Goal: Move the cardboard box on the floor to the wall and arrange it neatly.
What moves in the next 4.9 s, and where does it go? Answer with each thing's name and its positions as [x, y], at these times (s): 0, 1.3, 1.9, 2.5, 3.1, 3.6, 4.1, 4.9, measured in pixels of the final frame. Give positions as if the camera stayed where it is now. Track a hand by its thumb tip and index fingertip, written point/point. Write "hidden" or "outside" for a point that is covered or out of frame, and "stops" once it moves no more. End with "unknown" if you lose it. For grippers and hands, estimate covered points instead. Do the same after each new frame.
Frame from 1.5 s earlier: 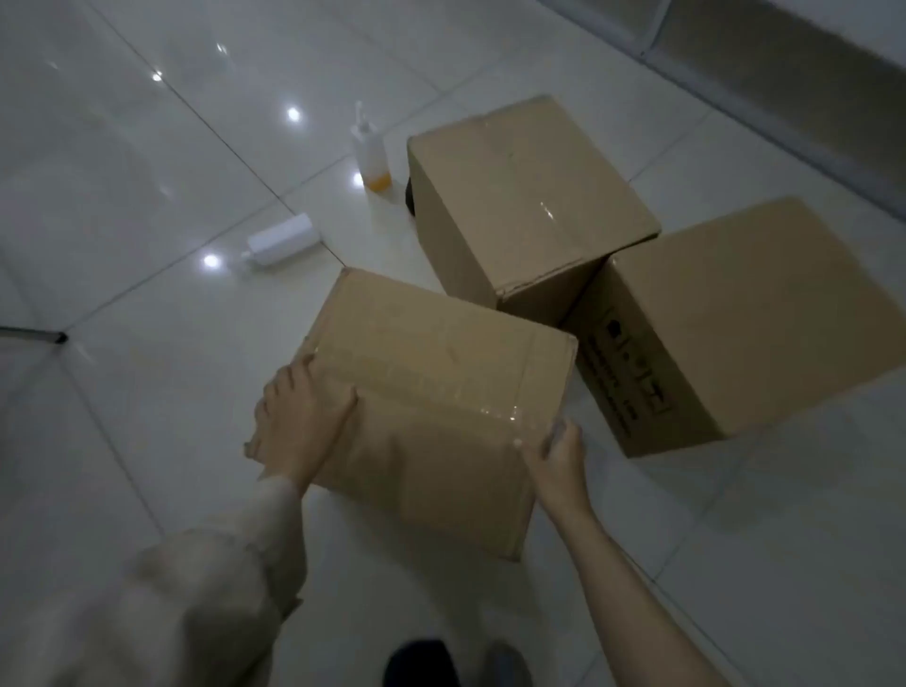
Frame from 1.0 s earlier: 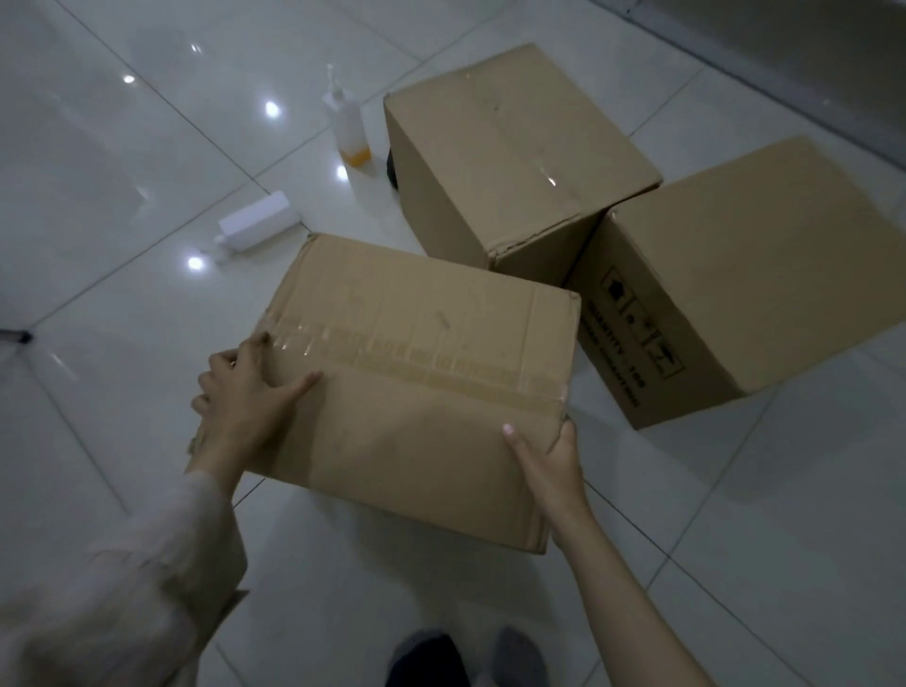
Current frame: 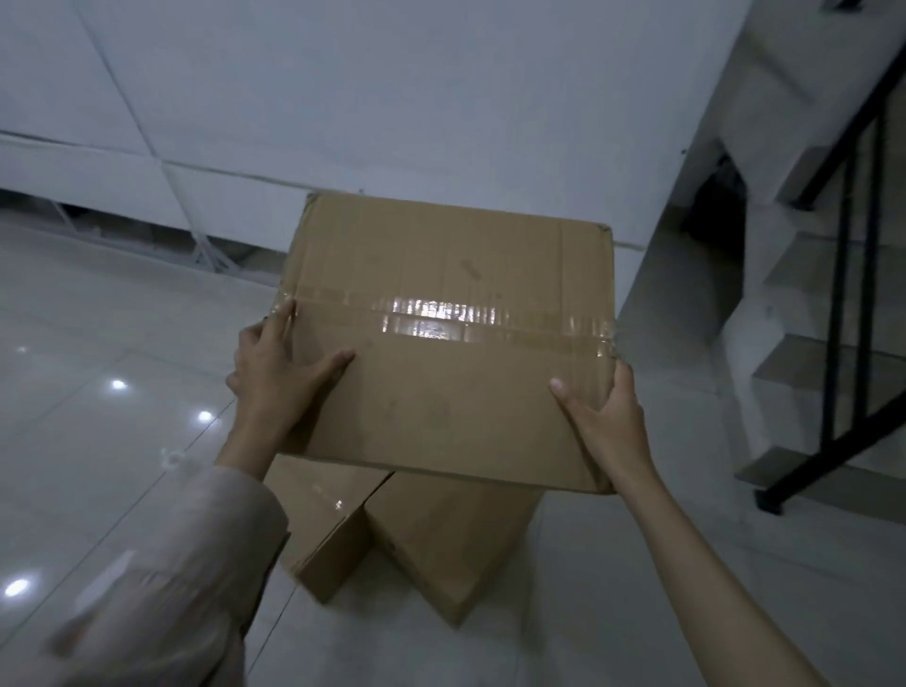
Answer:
cardboard box with wide tape strip: [446, 340] [551, 376] [559, 364] stops
cardboard box with printed symbols: [453, 538] [453, 538] [453, 538] [453, 549] [493, 457] [418, 341] [415, 344] [440, 339]
left hand: [361, 340]/[304, 287] [522, 365]/[506, 342] [434, 436]/[416, 431] [428, 515]/[389, 511] [445, 414]/[410, 408] [387, 274]/[356, 265] [383, 303]/[363, 300] [327, 358]/[315, 354]
right hand: [560, 371]/[599, 346] [586, 377]/[607, 371] [500, 422]/[501, 411] [499, 473]/[512, 442] [528, 367]/[544, 352] [481, 289]/[494, 283] [456, 324]/[465, 318] [374, 342]/[365, 337]

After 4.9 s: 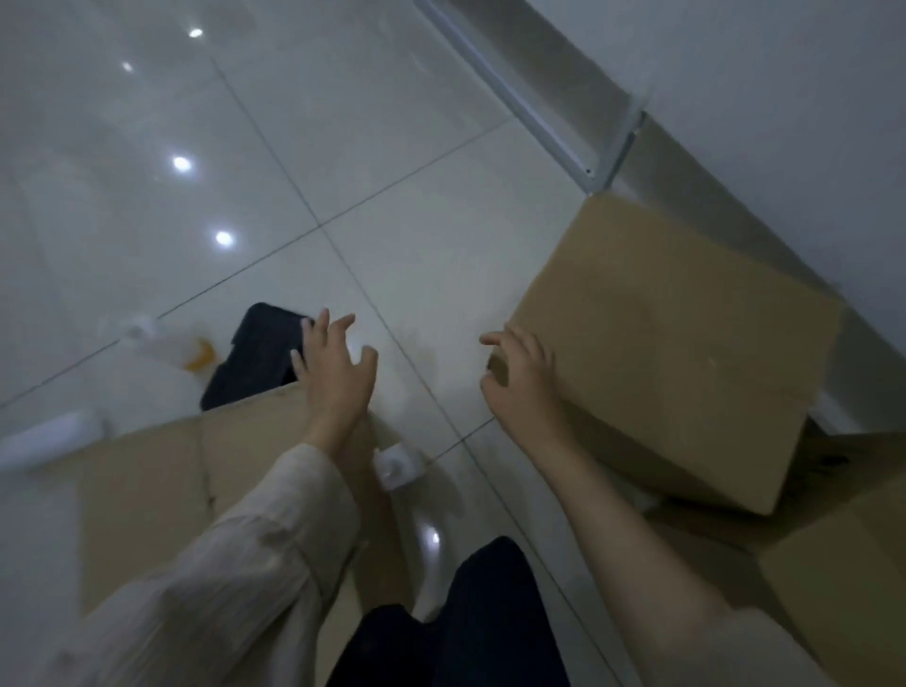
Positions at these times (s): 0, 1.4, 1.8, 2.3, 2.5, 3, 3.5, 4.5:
cardboard box with frayed edge: [212, 510] [40, 628] outside [305, 79] [388, 121] [444, 173] [411, 156] [442, 204]
left hand: [363, 346]/[348, 313] outside outside [228, 149]/[157, 109] [325, 173]/[268, 136] [388, 206]/[351, 168] [257, 223]/[226, 196] [347, 287]/[349, 233]
right hand: [492, 377]/[480, 341] [199, 613]/[256, 523] [95, 428]/[181, 320] [433, 173]/[489, 122] [476, 189]/[523, 152] [502, 230]/[531, 202] [375, 229]/[386, 195] [418, 291]/[430, 243]

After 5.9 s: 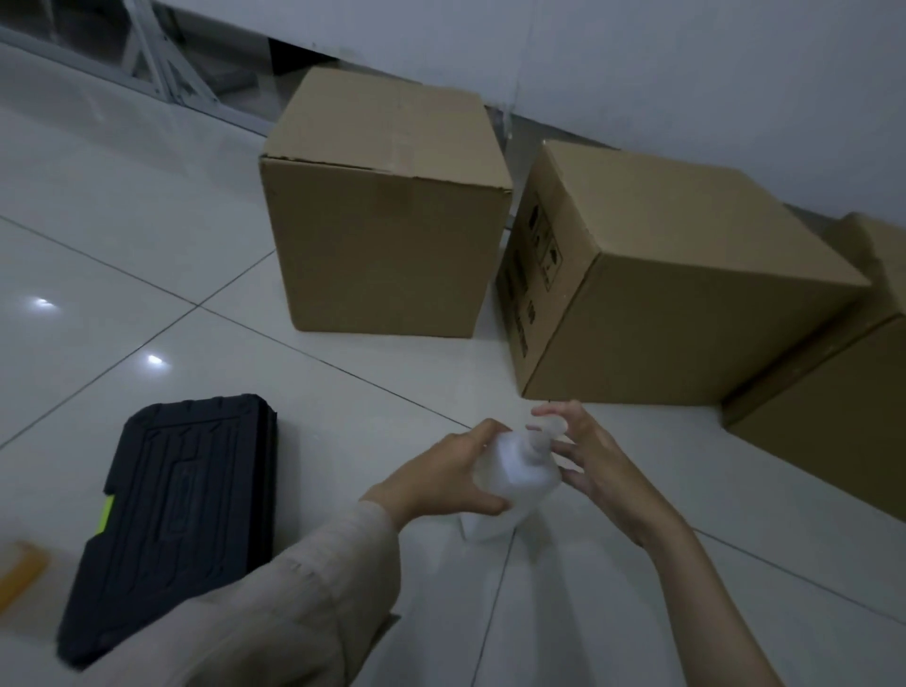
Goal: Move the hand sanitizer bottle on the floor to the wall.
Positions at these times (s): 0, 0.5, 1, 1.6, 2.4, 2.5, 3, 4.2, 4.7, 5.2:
clear pump bottle: [510, 482] [336, 272] outside outside outside outside [234, 107] [254, 176] stops
pump bottle with orange liquid: [17, 578] [17, 578] [17, 578] [17, 578] [17, 578] [17, 578] [17, 578] [17, 578] [17, 578] outside
left hand: [509, 502]/[509, 437] [327, 284]/[319, 221] outside outside outside outside [137, 32]/[166, 37] [42, 10]/[86, 22] outside outside
right hand: [540, 416]/[517, 413] [322, 296]/[322, 216] outside outside outside outside [178, 56]/[220, 51] outside outside outside

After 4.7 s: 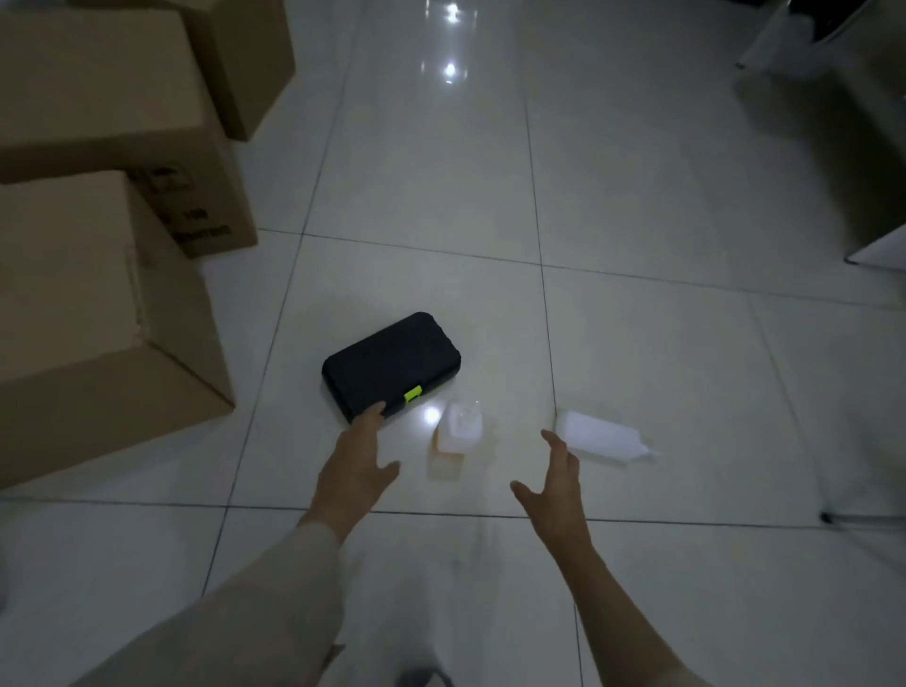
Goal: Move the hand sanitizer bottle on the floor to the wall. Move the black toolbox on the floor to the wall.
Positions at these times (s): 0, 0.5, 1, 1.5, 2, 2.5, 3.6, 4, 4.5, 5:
pump bottle with orange liquid: [459, 429] [463, 423] [437, 432] [350, 465] outside outside hidden hidden hidden hidden
black toolbox with green latch: [392, 365] [392, 365] [392, 365] [392, 365] [392, 365] [392, 365] [392, 365] [392, 373] [394, 379] [319, 447]
left hand: [399, 461]/[378, 402] [473, 445]/[463, 406] [414, 438]/[426, 430] [323, 497]/[298, 440] outside outside [263, 400]/[254, 390] [366, 379]/[322, 375] [372, 387]/[326, 374] [294, 458]/[243, 438]
right hand: [512, 489]/[540, 433] [491, 468]/[509, 423] [425, 449]/[441, 410] [332, 453]/[332, 429] outside outside [304, 383]/[303, 364] [440, 355]/[467, 332] [430, 375]/[447, 375] [367, 436]/[394, 431]

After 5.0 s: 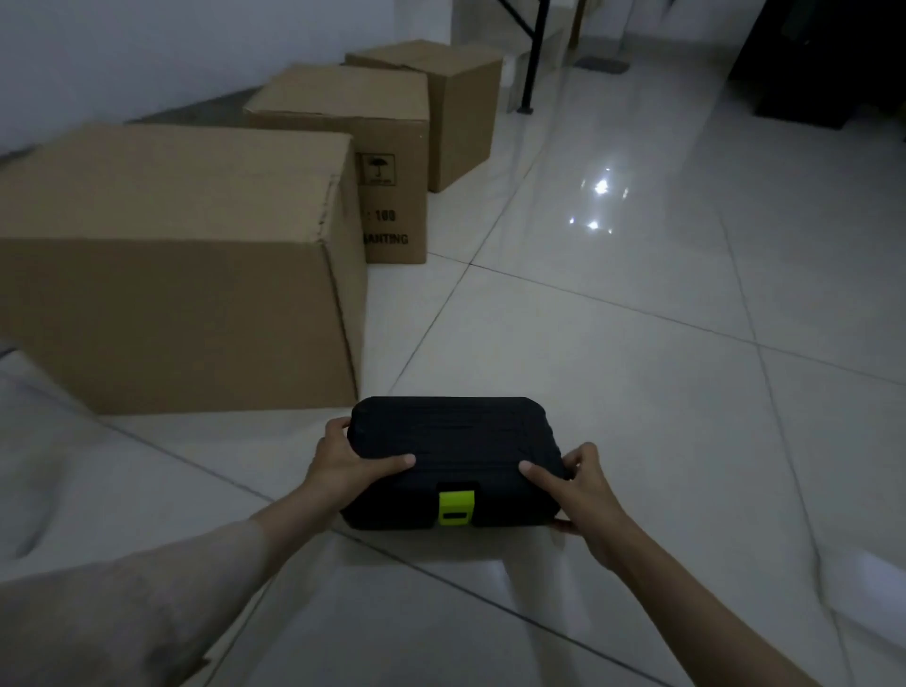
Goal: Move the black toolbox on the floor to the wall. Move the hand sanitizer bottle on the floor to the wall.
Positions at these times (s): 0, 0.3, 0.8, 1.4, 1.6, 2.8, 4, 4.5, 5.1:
white pump bottle: [866, 598] hidden hidden hidden hidden outside [90, 255] outside outside
black toolbox with green latch: [453, 460] [320, 483] outside outside outside stops
left hand: [419, 459]/[359, 424] [237, 517]/[176, 472] outside outside outside/[25, 533] [897, 643]/[896, 558] outside outside outside
right hand: [524, 464]/[565, 470] [375, 480]/[406, 428] outside/[27, 597] outside [106, 541]/[136, 493] outside [53, 266]/[107, 207] outside outside

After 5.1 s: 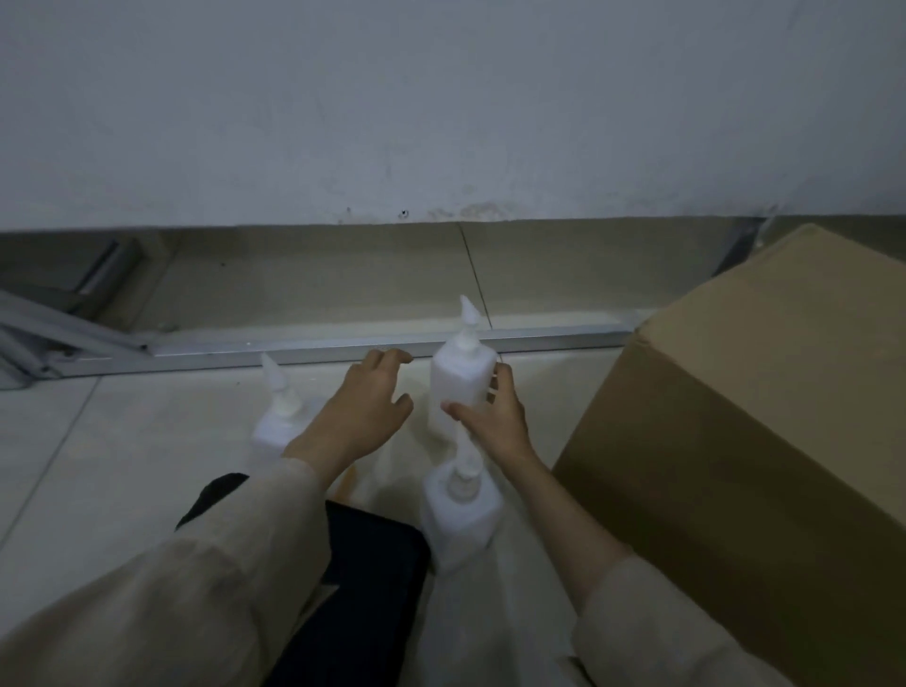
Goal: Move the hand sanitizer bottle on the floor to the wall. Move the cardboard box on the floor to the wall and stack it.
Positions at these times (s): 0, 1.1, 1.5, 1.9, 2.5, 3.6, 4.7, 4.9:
cardboard box with frayed edge: [757, 439] [872, 519] [859, 514] [806, 453] [799, 409] [851, 370] stops
left hand: [406, 392]/[408, 352] [807, 347]/[757, 291] [809, 357]/[739, 300] [824, 432]/[679, 320] outside/[866, 348] outside outside outside
right hand: [443, 408]/[477, 368] outside outside outside outside outside unknown

